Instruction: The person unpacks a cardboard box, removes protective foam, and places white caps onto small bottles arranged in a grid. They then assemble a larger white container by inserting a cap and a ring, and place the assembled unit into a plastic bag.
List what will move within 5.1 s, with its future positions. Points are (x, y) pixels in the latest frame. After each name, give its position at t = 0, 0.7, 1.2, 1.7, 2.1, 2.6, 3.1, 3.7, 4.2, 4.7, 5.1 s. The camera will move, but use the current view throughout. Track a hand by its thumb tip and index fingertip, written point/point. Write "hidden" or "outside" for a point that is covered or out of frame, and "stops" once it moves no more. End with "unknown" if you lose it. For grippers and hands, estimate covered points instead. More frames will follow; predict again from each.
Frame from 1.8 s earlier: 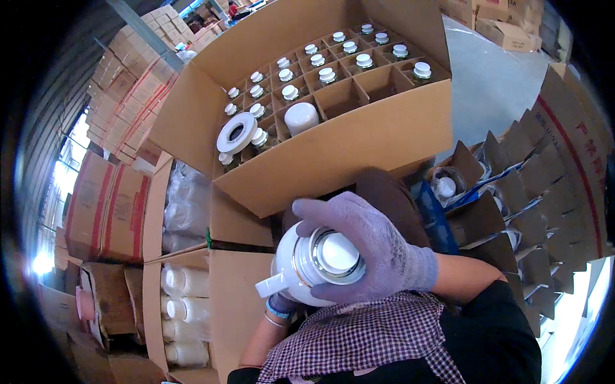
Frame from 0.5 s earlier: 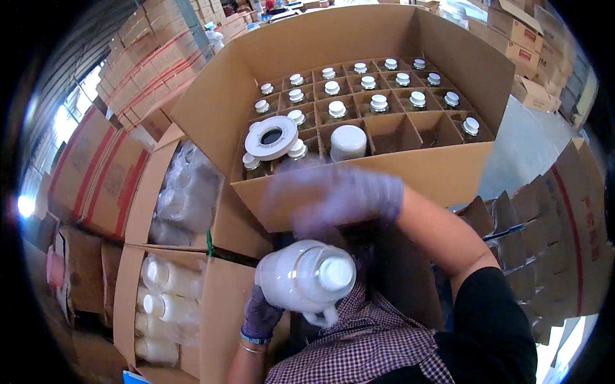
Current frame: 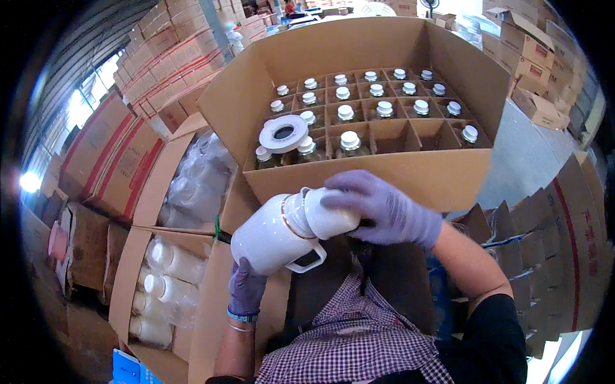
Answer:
white thermos jug with handle: (274, 235) (323, 250) (357, 268) (367, 267) (367, 267) (367, 267) (367, 267) (367, 267) (364, 252) (373, 269) (354, 261)
white cup-shaped lid: (332, 212) (381, 258) (362, 306) (366, 296) (366, 296) (366, 296) (366, 296) (366, 296) (366, 298) (368, 309) (359, 313)
white base ring with black plug: (283, 133) (283, 133) (283, 133) (285, 129) (342, 191) (357, 220) (350, 210) (361, 219) (362, 213) (362, 229) (351, 219)
left hand: (241, 258)/(249, 239) (278, 260)/(287, 244) (333, 270)/(339, 248) (288, 150)/(280, 135) (351, 227)/(338, 191) (358, 254)/(336, 195) (372, 255)/(356, 203) (374, 263)/(375, 218) (351, 218)/(357, 214) (375, 252)/(369, 231) (323, 222)/(321, 215)
right hand: (352, 220)/(331, 190) (385, 286)/(394, 235) (377, 259)/(383, 222) (368, 227)/(369, 187) (345, 193)/(347, 166) (354, 223)/(353, 197) (360, 213)/(362, 180) (364, 213)/(346, 200) (376, 216)/(364, 210) (372, 214)/(357, 224) (387, 219)/(375, 204)

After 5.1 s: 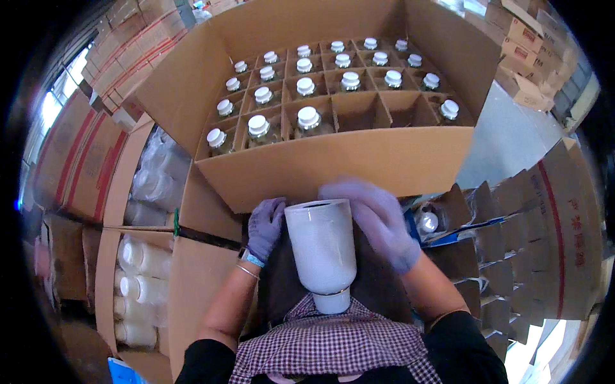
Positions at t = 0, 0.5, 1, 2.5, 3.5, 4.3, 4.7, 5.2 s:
white thermos jug with handle: (322, 248) (318, 314) (338, 294) (335, 291) (332, 238) (328, 243) stops
white cup-shaped lid: (332, 301) hidden hidden hidden (331, 289) stops
white base ring with black plug: (317, 203) (323, 329) (363, 286) (359, 291) (330, 198) (329, 198) hidden hidden
green-handled pronged wrench: (177, 222) (177, 222) (177, 222) (371, 323) (430, 93) (424, 125) stops
clear plastic bag: hidden hidden (152, 188) (152, 188) (152, 188) (132, 163) hidden (119, 48)
left hand: (286, 207)/(284, 199) (327, 241)/(343, 241) (319, 256)/(334, 254) (311, 292)/(339, 256) (311, 268)/(298, 232) (113, 160)/(119, 152) unknown
right hand: (350, 211)/(335, 193) (343, 348)/(285, 320) (378, 294)/(357, 278) (371, 309)/(360, 303) (429, 105)/(429, 91) (453, 123)/(453, 96) (291, 164)/(276, 120) (190, 124)/(184, 102)

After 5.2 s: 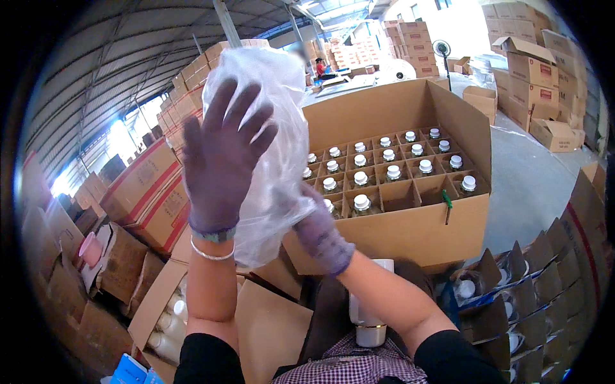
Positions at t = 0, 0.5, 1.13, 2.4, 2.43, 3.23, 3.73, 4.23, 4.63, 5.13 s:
white thermos jug with handle: (368, 302) (368, 302) (368, 302) (478, 312) (478, 316) hidden hidden hidden hidden hidden
clear plastic bag: (269, 154) (289, 218) (384, 264) (479, 310) (478, 314) hidden hidden hidden hidden hidden
white cup-shaped lid: (225, 234) (225, 234) (225, 234) (225, 234) (225, 234) (225, 240) (199, 220) (227, 241) (214, 225) (220, 242)
left hand: (190, 127)/(240, 87) (258, 222)/(266, 209) (353, 320)/(350, 307) (307, 298)/(312, 286) (298, 292)/(302, 280) (231, 240)/(216, 231) (207, 223)/(188, 217) (236, 242)/(218, 238) (224, 229)/(205, 223) (245, 255)/(234, 244)
right hand: (288, 197)/(284, 183) (366, 218)/(362, 198) (400, 318)/(402, 309) (472, 315)/(487, 311) (471, 316)/(485, 315) (481, 331)/(494, 330) (474, 318)/(478, 317) (477, 345)/(481, 341) (466, 322)/(469, 317) (469, 344)/(473, 339)

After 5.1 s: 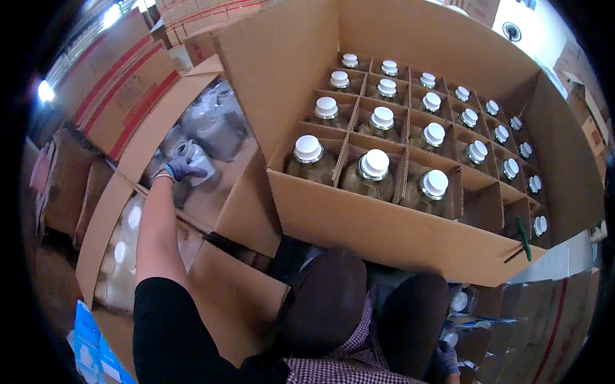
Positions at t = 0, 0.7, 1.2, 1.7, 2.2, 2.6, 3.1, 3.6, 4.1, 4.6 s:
white thermos shell with handle: (199, 165) outside outside (425, 383) (421, 357) (462, 331) (427, 339) (430, 320) (447, 320) (443, 356)
white cup-shaped lid: (158, 178) outside outside (402, 361) (336, 125) stops
silver glass liner with white cap: (429, 193) (429, 193) (429, 193) (429, 193) (429, 193) (451, 183) (353, 374) (351, 345) (411, 366) (411, 366)
left hand: (202, 175)/(190, 154) outside outside outside/(433, 308) (425, 178)/(419, 134) (433, 177)/(439, 133) outside/(388, 324) (341, 371)/(342, 323) outside/(446, 319) outside/(414, 319)
right hand: (434, 348)/(437, 343) (424, 351)/(458, 311) outside/(455, 337) (427, 379)/(460, 339) (463, 350)/(474, 330) (512, 344)/(514, 327) (509, 325)/(504, 304) (505, 302)/(493, 292) (491, 320)/(490, 313) (517, 346)/(492, 306)

